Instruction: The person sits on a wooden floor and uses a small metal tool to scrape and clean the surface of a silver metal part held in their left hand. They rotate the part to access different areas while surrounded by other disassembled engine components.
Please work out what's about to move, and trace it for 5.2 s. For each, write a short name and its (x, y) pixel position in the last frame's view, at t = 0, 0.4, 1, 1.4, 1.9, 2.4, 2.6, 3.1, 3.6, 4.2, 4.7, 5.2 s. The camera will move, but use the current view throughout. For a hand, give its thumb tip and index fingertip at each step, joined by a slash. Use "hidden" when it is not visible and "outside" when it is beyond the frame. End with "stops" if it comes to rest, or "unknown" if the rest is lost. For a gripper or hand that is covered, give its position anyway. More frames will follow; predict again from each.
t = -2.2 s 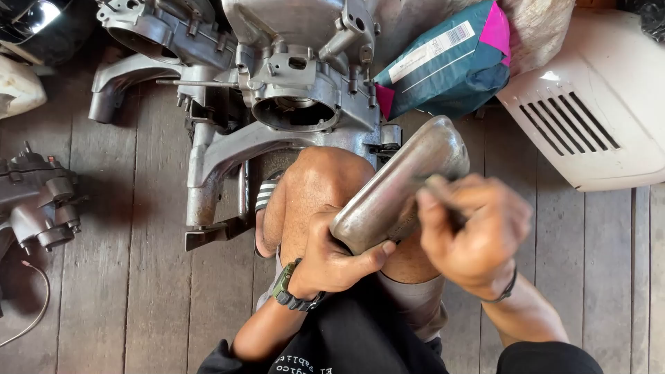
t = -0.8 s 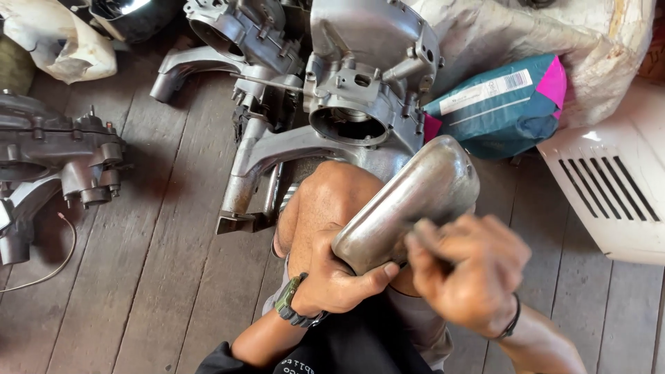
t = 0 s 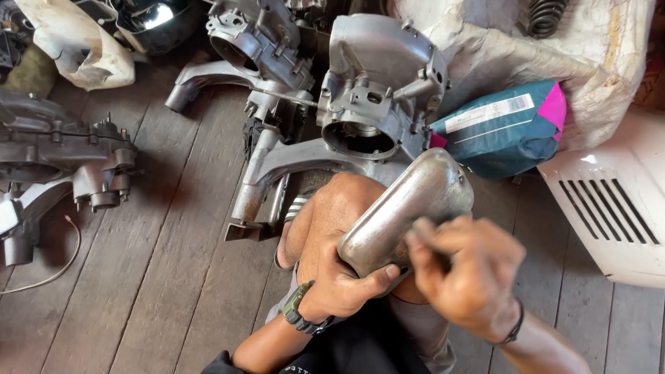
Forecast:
silver metal cover: (405, 213) (413, 211) (421, 210) (425, 213) (422, 214) (428, 215) (430, 215) (432, 221) (428, 215) stops
small metal scraper blade: (426, 236) (454, 220) (434, 235) (476, 213) (460, 225) (442, 239) (443, 238) (473, 229) (478, 215) (469, 223) (481, 218) (453, 229)
left hand: (390, 273)/(388, 256) (396, 269)/(388, 248) (405, 268)/(407, 253) (408, 271)/(407, 255) (407, 272)/(405, 257) (409, 272)/(411, 258) (410, 270)/(413, 257) (412, 275)/(415, 260) (410, 270)/(403, 263) (408, 268)/(410, 254) (408, 269)/(403, 261) (410, 267)/(411, 251)
right hand: (417, 228)/(432, 237) (441, 211)/(468, 218) (419, 233)/(436, 235) (460, 206)/(484, 211) (451, 214)/(469, 221) (429, 236)/(448, 248) (430, 233)/(448, 243) (459, 222)/(482, 227) (467, 210)/(490, 216) (455, 218)/(472, 221) (464, 211)/(489, 216) (442, 226)/(460, 231)

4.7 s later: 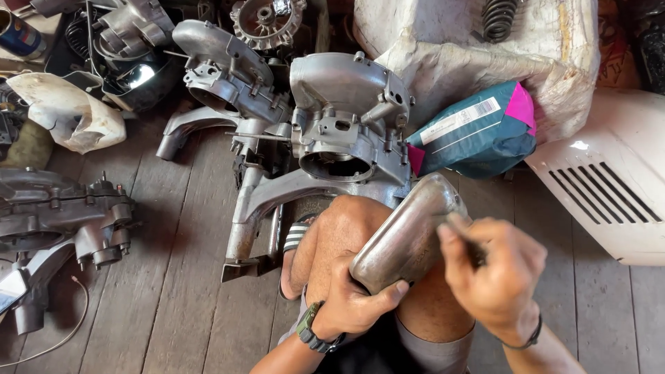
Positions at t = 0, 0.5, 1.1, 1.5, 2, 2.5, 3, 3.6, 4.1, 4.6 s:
small metal scraper blade: (457, 231) (432, 246) (454, 219) (409, 260) (439, 243) (445, 238) (450, 232) (430, 258) (434, 256) (439, 247)
right hand: (441, 226)/(464, 228) (422, 244)/(438, 248) (441, 216)/(461, 217) (397, 262)/(408, 261) (429, 237)/(444, 244) (436, 233)/(455, 240) (441, 227)/(461, 231) (422, 255)/(439, 261) (429, 251)/(441, 254) (429, 244)/(450, 251)

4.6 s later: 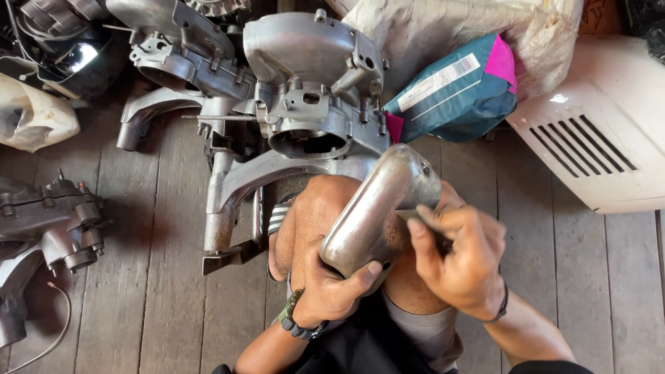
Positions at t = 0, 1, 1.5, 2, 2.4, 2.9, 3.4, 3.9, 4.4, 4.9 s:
small metal scraper blade: (422, 219) (420, 203) (431, 194) (412, 213) (431, 197) (428, 191) (410, 215) (391, 230) (419, 209) (432, 199)
right hand: (411, 218)/(434, 223) (411, 204)/(425, 204) (418, 194)/(436, 191) (402, 214)/(414, 214) (417, 197)/(434, 199) (417, 191)/(436, 195) (401, 215)/(414, 221) (383, 233)/(395, 232) (405, 211)/(425, 218) (423, 201)/(439, 203)

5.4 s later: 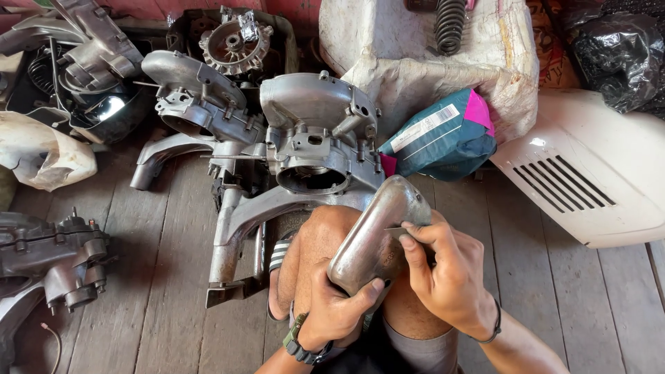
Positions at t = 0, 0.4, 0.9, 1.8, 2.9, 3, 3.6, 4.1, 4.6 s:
small metal scraper blade: (409, 235) (431, 219) (411, 234) (403, 265) (415, 243) (393, 270) (390, 267) (388, 264) (401, 264)
right hand: (402, 239)/(413, 234) (425, 219)/(439, 222) (399, 236)/(417, 232) (393, 262)/(409, 263) (408, 239)/(425, 245) (383, 266)/(401, 273) (382, 259)/(401, 271) (381, 260)/(401, 267) (389, 261)/(408, 263)

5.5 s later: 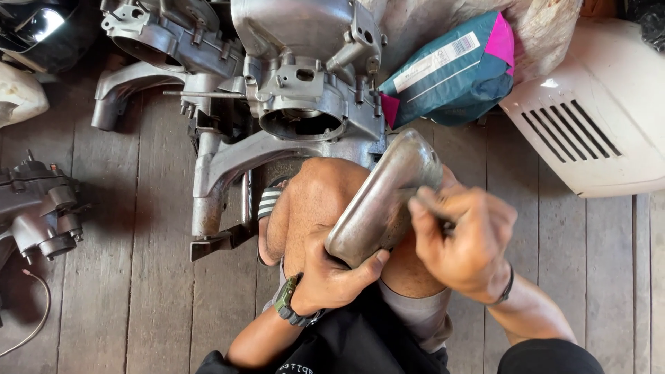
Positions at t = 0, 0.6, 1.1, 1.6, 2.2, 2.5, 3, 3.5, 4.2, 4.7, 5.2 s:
silver metal cover: (383, 197) (387, 200) (390, 203) (390, 203) (392, 205) (392, 205) (395, 206) (396, 211) (399, 213) (398, 209) (404, 213)
small metal scraper blade: (424, 201) (401, 232) (408, 231) (425, 211) (404, 231) (404, 223) (427, 208) (439, 193) (457, 190) (423, 212) (457, 196)
left hand: (380, 259)/(368, 259) (387, 259)/(380, 254) (389, 260)/(370, 267) (390, 262)/(370, 269) (392, 260)/(375, 267) (393, 261)/(378, 267) (394, 261)/(374, 270) (396, 264)/(376, 273) (396, 265)/(390, 266) (394, 262)/(382, 267) (398, 270)/(401, 250)
right hand: (413, 194)/(438, 202) (390, 229)/(412, 234) (400, 226)/(422, 230) (415, 204)/(439, 209) (394, 226)/(418, 233) (399, 221)/(420, 228) (413, 210)/(441, 210) (434, 192)/(455, 196) (447, 190)/(473, 193) (419, 219)/(439, 216) (448, 192)/(465, 178)

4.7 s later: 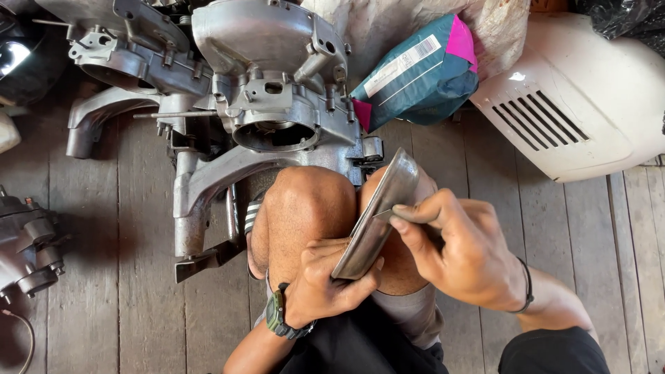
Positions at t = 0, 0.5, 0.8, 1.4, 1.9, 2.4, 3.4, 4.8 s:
silver metal cover: (376, 215) (381, 218) (378, 220) (375, 215) (375, 217) (376, 222) (374, 218) (422, 198)
small metal scraper blade: (398, 216) (429, 198) (402, 228) (396, 206) (391, 214) (415, 184) (400, 191) (530, 117)
left hand: (378, 268)/(366, 274) (382, 275)/(382, 255) (375, 275)/(372, 217) (377, 266)/(369, 204) (379, 268)/(371, 208) (377, 273)/(375, 213) (377, 267)/(371, 209) (313, 235)/(415, 185)
right hand: (395, 223)/(413, 218) (419, 194)/(433, 180) (394, 230)/(411, 226) (386, 214)/(396, 211) (376, 226)/(395, 224) (402, 187)/(415, 169) (393, 195)/(411, 196) (528, 137)/(521, 142)

